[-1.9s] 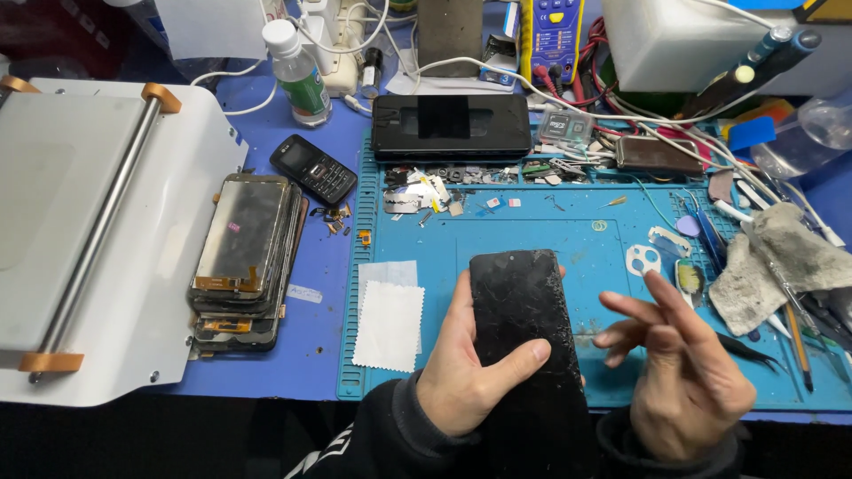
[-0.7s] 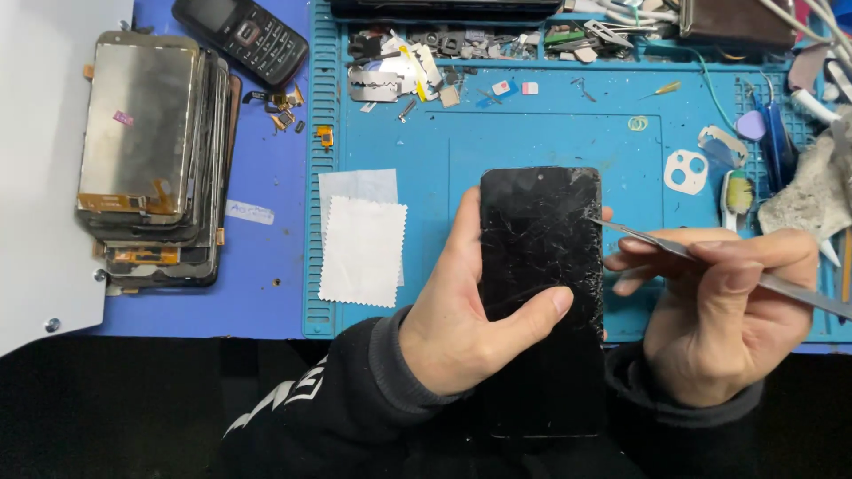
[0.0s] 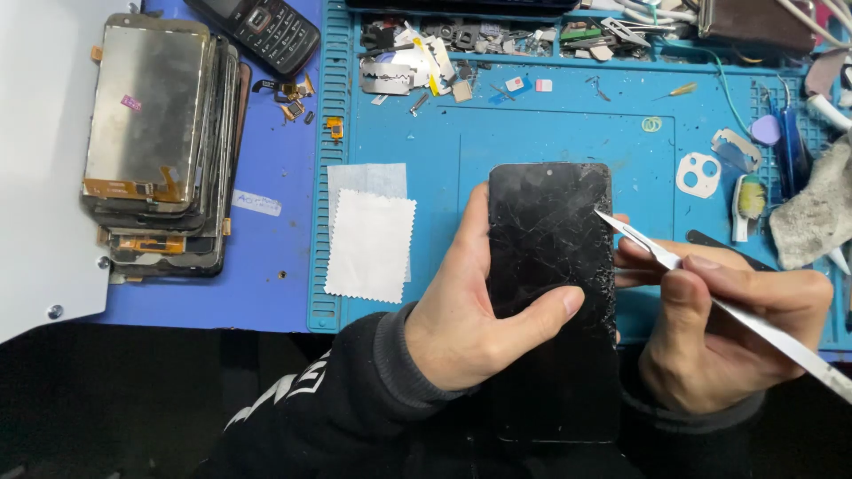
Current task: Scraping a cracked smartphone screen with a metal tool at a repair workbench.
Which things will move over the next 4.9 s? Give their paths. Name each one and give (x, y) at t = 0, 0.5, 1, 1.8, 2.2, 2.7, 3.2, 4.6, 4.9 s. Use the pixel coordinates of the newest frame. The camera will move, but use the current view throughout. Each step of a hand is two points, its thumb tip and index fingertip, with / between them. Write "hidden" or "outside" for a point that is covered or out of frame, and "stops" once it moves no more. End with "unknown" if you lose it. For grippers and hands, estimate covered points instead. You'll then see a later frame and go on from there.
cracked black smartphone screen: (554, 301) (555, 305) (562, 320) (567, 312) (570, 307) (569, 305) (572, 324) (572, 328) (557, 337)
metal scalpel: (726, 305) (707, 320) (732, 328) (686, 310) (683, 304) (809, 330) (815, 332) (815, 347) (776, 317)
left hand: (572, 297)/(555, 198) (575, 308)/(554, 199) (588, 319)/(583, 198) (581, 297)/(556, 182) (588, 295)/(564, 181) (593, 293)/(577, 184) (597, 312)/(586, 202) (596, 317)/(590, 210) (579, 330)/(562, 213)
right hand: (677, 270)/(720, 273) (665, 278)/(701, 283) (702, 286)/(745, 295) (628, 264)/(652, 252) (627, 261)/(635, 230) (754, 297)/(724, 258) (797, 299)/(820, 283) (788, 327)/(770, 282) (771, 303)/(737, 307)

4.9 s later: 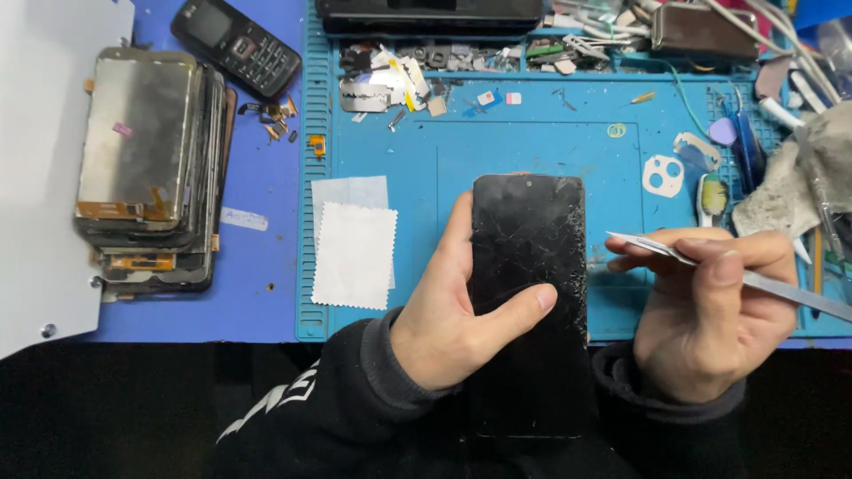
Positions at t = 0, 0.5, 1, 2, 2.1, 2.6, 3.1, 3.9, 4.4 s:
cracked black smartphone screen: (530, 303) (532, 306) (529, 304) (528, 320) (529, 314) (535, 317) (538, 314) (533, 320) (523, 317)
metal scalpel: (735, 274) (698, 267) (690, 272) (693, 297) (691, 295) (710, 295) (726, 296) (702, 287) (681, 299)
left hand: (549, 294)/(530, 188) (550, 303)/(528, 204) (547, 307)/(533, 208) (544, 314)/(541, 215) (548, 312)/(543, 212) (557, 311)/(543, 208) (561, 311)/(549, 209) (554, 309)/(539, 207) (543, 313)/(525, 206)
right hand: (727, 260)/(700, 270) (672, 250)/(672, 251) (648, 248)/(666, 248) (634, 267)/(641, 271) (635, 267)/(641, 270) (654, 265)/(668, 252) (688, 264)/(698, 239) (683, 266)/(676, 265) (665, 277)/(662, 283)

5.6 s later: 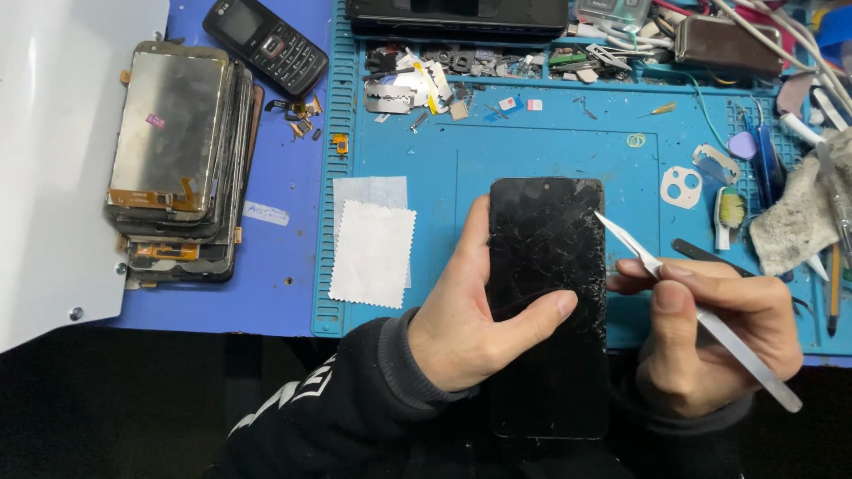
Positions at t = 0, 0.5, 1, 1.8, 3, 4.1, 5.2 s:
cracked black smartphone screen: (549, 306) (550, 305) (551, 301) (549, 304) (542, 285) (563, 301) (560, 314)
metal scalpel: (695, 310) (697, 310) (704, 307) (696, 305) (713, 285) (711, 260) (757, 327)
left hand: (567, 303)/(549, 195) (567, 305)/(547, 191) (571, 305)/(553, 197) (570, 301)/(551, 204) (561, 279)/(533, 180) (578, 286)/(557, 182) (579, 298)/(572, 201)
right hand: (672, 277)/(688, 275) (676, 276)/(678, 286) (687, 271)/(683, 295) (669, 272)/(677, 284) (674, 250)/(697, 249) (659, 244)/(653, 229) (727, 289)/(717, 266)

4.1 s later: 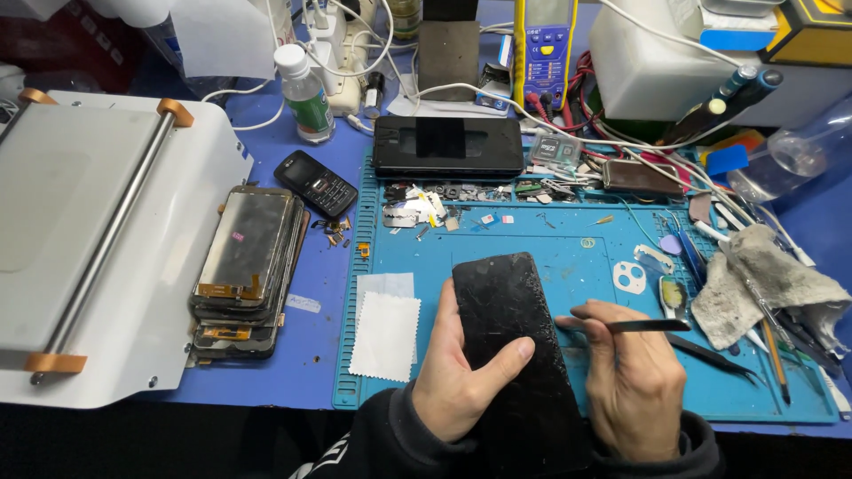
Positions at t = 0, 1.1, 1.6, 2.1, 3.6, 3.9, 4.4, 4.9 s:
cracked black smartphone screen: (519, 359) (519, 370) (507, 367) (508, 365) (510, 369) (513, 371) stops
metal scalpel: (628, 326) (664, 371) (647, 365) (627, 362) (635, 366) (638, 365) (636, 366) (642, 378)
left hand: (526, 345)/(505, 273) (529, 354)/(518, 286) (522, 358)/(505, 293) (521, 363)/(499, 288) (526, 372)/(507, 296) stops
right hand: (589, 317)/(586, 306) (634, 343)/(632, 330) (618, 345)/(630, 353) (597, 337)/(611, 343) (601, 339)/(611, 346) (608, 340)/(615, 346) (601, 344)/(614, 345) (591, 344)/(593, 336)

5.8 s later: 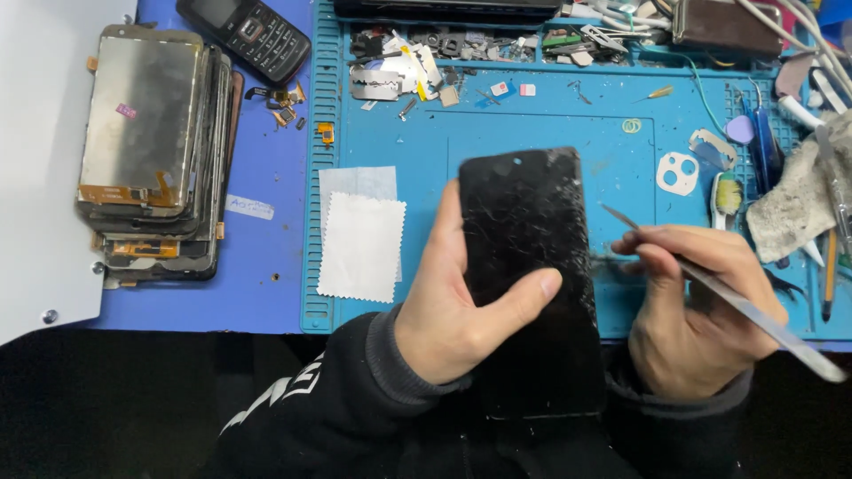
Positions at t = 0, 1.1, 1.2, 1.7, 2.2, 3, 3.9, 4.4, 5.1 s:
cracked black smartphone screen: (532, 285) (539, 302) (541, 300) (542, 303) (541, 302) (547, 295) (542, 292) (541, 301) (545, 301)
metal scalpel: (719, 289) (754, 274) (755, 262) (719, 298) (760, 284) (743, 252) (701, 271) (704, 259) (706, 265)
left hand: (551, 280)/(520, 179) (563, 296)/(540, 191) (565, 298)/(540, 186) (563, 298)/(543, 193) (561, 302)/(541, 182) (567, 300)/(547, 193) (571, 297)/(552, 203) (573, 295)/(555, 202) (571, 295)/(547, 197)
right hand: (643, 233)/(656, 239) (743, 249)/(749, 248) (733, 246)/(747, 241) (693, 268)/(696, 265) (767, 284)/(741, 267) (790, 279)/(759, 248) (788, 305)/(724, 270) (792, 286)/(736, 260) (767, 290)/(733, 274)

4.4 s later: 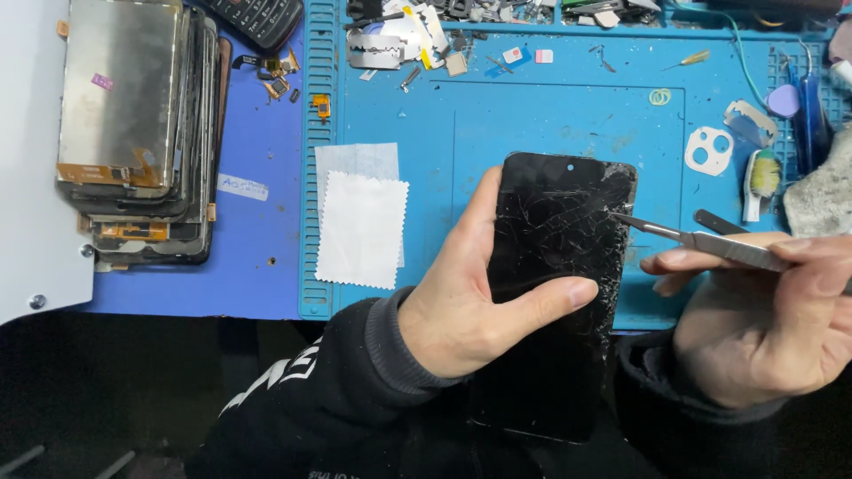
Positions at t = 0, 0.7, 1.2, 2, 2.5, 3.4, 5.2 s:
cracked black smartphone screen: (552, 295) (557, 296) (552, 300) (512, 243) (528, 275) (541, 296) (565, 300)
metal scalpel: (735, 250) (736, 256) (752, 281) (727, 257) (698, 282) (817, 295) hidden
left hand: (588, 291)/(572, 187) (586, 290)/(564, 181) (579, 285)/(566, 189) (518, 217)/(478, 134) (540, 247)/(493, 123) (558, 261)/(525, 131) (592, 285)/(580, 124)
right hand: (834, 283)/(771, 251) (805, 286)/(765, 267) (758, 290)/(755, 270) (733, 249)/(683, 240) (633, 237)/(623, 211) (757, 263)/(721, 255) unknown

